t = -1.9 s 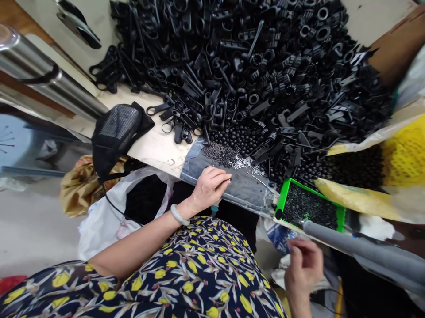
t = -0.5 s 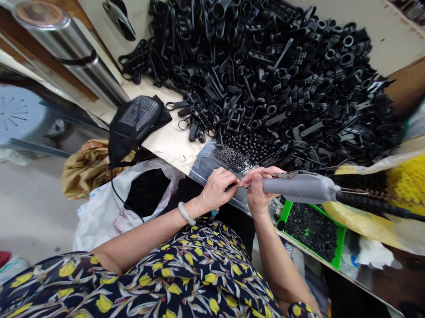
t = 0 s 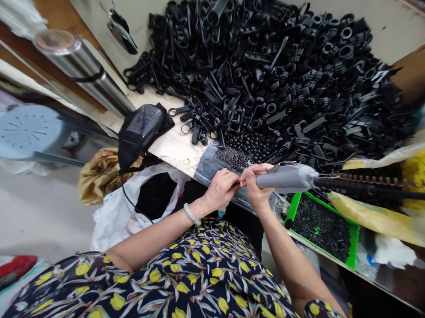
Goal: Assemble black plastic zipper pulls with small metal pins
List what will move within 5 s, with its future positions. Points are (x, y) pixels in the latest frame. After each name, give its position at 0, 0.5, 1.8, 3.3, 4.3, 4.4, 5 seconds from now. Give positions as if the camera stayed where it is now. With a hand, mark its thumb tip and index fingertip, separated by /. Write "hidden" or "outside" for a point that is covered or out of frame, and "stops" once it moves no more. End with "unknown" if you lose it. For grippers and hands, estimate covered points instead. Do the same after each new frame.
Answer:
grey electric screwdriver: (286, 178) (363, 226) hidden (369, 265) stops
black plastic zipper pull: hidden hidden hidden (216, 178) (225, 185) (225, 185) (229, 185)
left hand: (241, 185)/(240, 188) (244, 188)/(243, 185) (222, 156)/(218, 160) (227, 168)/(229, 170) (234, 174)/(238, 180) (233, 178)/(239, 183) (237, 187)/(237, 189)
right hand: (246, 172)/(254, 171) (280, 193)/(292, 185) unknown

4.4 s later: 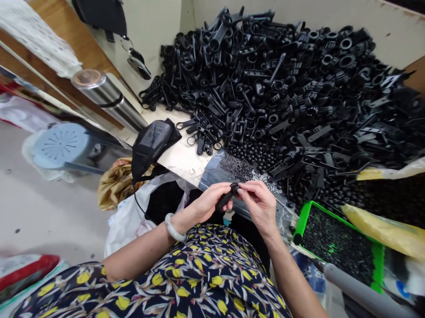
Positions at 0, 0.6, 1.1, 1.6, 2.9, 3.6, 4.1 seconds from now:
black plastic zipper pull: (227, 196) (231, 195) (235, 202) (227, 200) (230, 179) (210, 179) (220, 183)
left hand: (234, 189)/(241, 194) (239, 198)/(240, 200) (236, 206)/(243, 203) (231, 212)/(235, 200) (227, 182)/(230, 180) (227, 179)/(224, 184) (236, 184)/(232, 189)
right hand: (241, 191)/(238, 187) (241, 198)/(236, 194) (239, 204)/(239, 191) (236, 198)/(232, 192) (241, 180)/(237, 179) (237, 183)/(234, 184) (238, 187)/(236, 189)

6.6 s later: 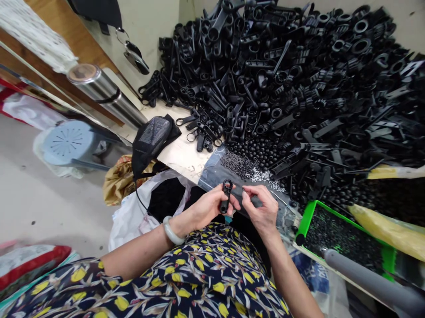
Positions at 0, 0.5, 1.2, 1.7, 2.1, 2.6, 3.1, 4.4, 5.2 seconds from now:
left hand: (233, 199)/(237, 194) (234, 205)/(235, 200) (231, 205)/(233, 201) (230, 206)/(233, 201) (230, 206)/(234, 200) (227, 206)/(231, 200) (228, 205)/(230, 200) (230, 203)/(231, 199) (230, 206)/(233, 197)
right hand: (245, 194)/(243, 190) (234, 200)/(229, 196) (234, 200)/(230, 196) (234, 199)/(232, 198) (233, 198)/(231, 196) (232, 197)/(231, 199) (236, 195)/(234, 201) (233, 195)/(232, 196) (231, 203)/(227, 203)

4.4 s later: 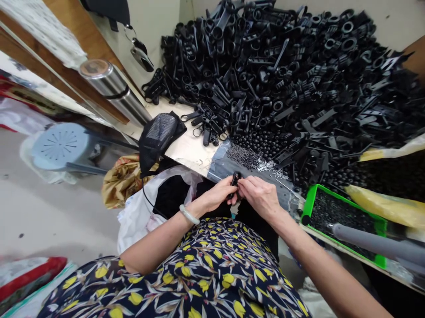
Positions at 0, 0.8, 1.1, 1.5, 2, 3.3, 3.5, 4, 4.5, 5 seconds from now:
black plastic zipper pull: (235, 180) (234, 181) (233, 180) (238, 175) (237, 176) (240, 172) (244, 173) (234, 181) (241, 179) (242, 177)
left hand: (241, 190)/(241, 187) (241, 192)/(242, 185) (243, 189)/(243, 184) (248, 177)/(245, 178) (236, 165)/(245, 169) (250, 171)/(251, 174) (251, 170)/(253, 165) (241, 182)/(241, 182) (242, 150)/(243, 149) (255, 145)/(255, 145)
right hand: (242, 184)/(241, 185) (240, 192)/(236, 192) (240, 194)/(234, 193) (288, 162)/(284, 154) (287, 172)/(281, 163) (247, 186)/(247, 188) (239, 187)/(240, 180) (238, 192)/(232, 193) (249, 185)/(247, 175) (250, 182)/(249, 177)

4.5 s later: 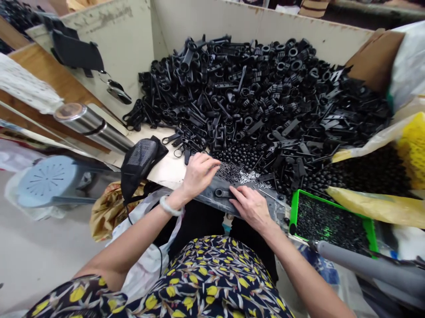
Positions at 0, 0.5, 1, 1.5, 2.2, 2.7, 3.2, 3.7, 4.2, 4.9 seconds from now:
grey electric screwdriver: (372, 268) (372, 268) (372, 268) (372, 268) (372, 268) (372, 268) (372, 268) (343, 225) (276, 189) (272, 187)
black plastic zipper pull: (224, 193) (224, 192) (238, 194) (235, 195) stops
left hand: (218, 166)/(220, 165) (231, 159)/(232, 159) (241, 196)/(245, 194) (242, 196)/(243, 193) (242, 195)/(240, 193) (240, 195)/(241, 192) (241, 196)/(241, 193) stops
right hand: (232, 199)/(230, 188) (232, 196)/(232, 190) (260, 187)/(257, 185) (255, 187)/(253, 188) (248, 194)/(247, 193) (244, 196)/(241, 194) (290, 247)/(286, 242) (303, 207)/(308, 200) (259, 183)/(261, 178) (254, 183)/(256, 178)

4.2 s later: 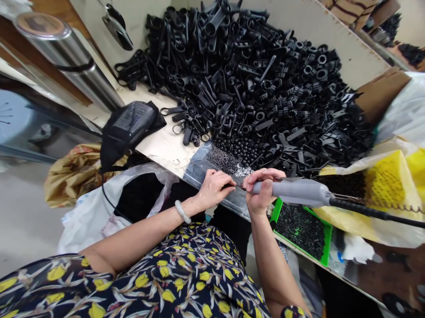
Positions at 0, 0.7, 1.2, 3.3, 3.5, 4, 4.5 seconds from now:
grey electric screwdriver: (292, 190) (288, 187) (282, 185) (367, 267) stops
black plastic zipper pull: (187, 135) (187, 135) (187, 135) (186, 141) (197, 162) (215, 185) (212, 185)
left hand: (235, 187)/(235, 187) (234, 187)/(234, 188) (235, 187)/(234, 187) (190, 137)/(182, 136) (206, 158)/(201, 154) (225, 185)/(221, 181) (222, 178)/(218, 180)
right hand: (268, 180)/(267, 176) (262, 179)/(262, 175) (254, 175)/(255, 178) (255, 164)/(250, 161) (260, 160)/(257, 158) (234, 174)/(233, 174) (247, 161)/(245, 162)

